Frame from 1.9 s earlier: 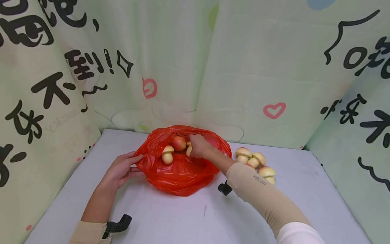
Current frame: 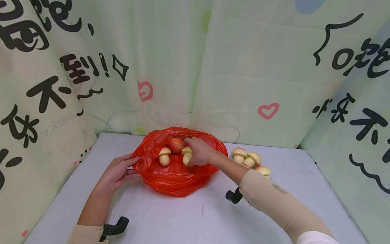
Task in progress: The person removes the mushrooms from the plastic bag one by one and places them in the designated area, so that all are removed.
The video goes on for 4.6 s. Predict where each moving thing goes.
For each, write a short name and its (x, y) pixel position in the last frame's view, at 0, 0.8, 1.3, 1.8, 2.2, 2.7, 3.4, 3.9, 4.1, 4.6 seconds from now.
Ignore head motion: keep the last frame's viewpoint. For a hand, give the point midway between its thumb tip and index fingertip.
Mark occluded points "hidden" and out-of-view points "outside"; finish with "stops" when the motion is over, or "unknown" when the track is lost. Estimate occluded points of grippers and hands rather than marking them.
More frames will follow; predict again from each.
cream mushroom with reddish cap: (188, 155) (193, 155) (198, 154) (206, 156) (213, 159) (222, 163) (230, 172) (231, 180) stops
right hand: (190, 155) (194, 155) (199, 154) (207, 156) (214, 159) (222, 164) (230, 173) (232, 180) (232, 181) (233, 183)

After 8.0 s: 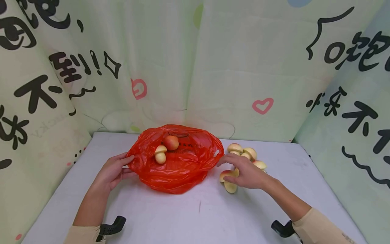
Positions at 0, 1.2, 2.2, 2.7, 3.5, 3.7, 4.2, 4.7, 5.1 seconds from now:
right hand: (224, 171) (206, 147) (190, 140) (184, 140) (178, 139) (177, 140) (176, 138) (174, 142) (174, 142)

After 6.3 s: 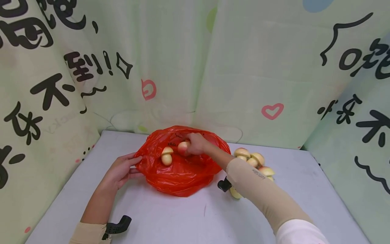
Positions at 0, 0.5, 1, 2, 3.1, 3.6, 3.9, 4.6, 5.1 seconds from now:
cream mushroom with reddish cap: (184, 148) (188, 150) (190, 153) (196, 157) (216, 160) (229, 164) (235, 169) (256, 176) (261, 180)
right hand: (188, 146) (192, 149) (194, 152) (200, 156) (219, 159) (230, 164) (236, 168) (258, 174) (263, 178)

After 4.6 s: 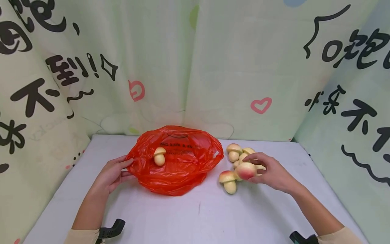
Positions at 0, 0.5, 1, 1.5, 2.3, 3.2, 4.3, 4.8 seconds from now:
cream mushroom with reddish cap: (247, 171) (252, 172) (253, 176) (251, 181) (249, 180) (250, 180) (247, 176) (247, 176)
right hand: (249, 169) (254, 172) (256, 177) (254, 181) (253, 181) (253, 178) (233, 159) (217, 153)

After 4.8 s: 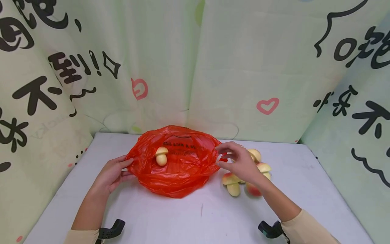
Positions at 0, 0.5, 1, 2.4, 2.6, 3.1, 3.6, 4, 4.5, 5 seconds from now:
small cream mushroom: (161, 156) (161, 156) (161, 156) (162, 156) (161, 156) (161, 157) (161, 157) (161, 157) (165, 157) (170, 156)
right hand: (221, 155) (204, 150) (191, 147) (168, 151) (167, 152) (166, 154) (165, 155) (165, 156) (169, 156) (173, 155)

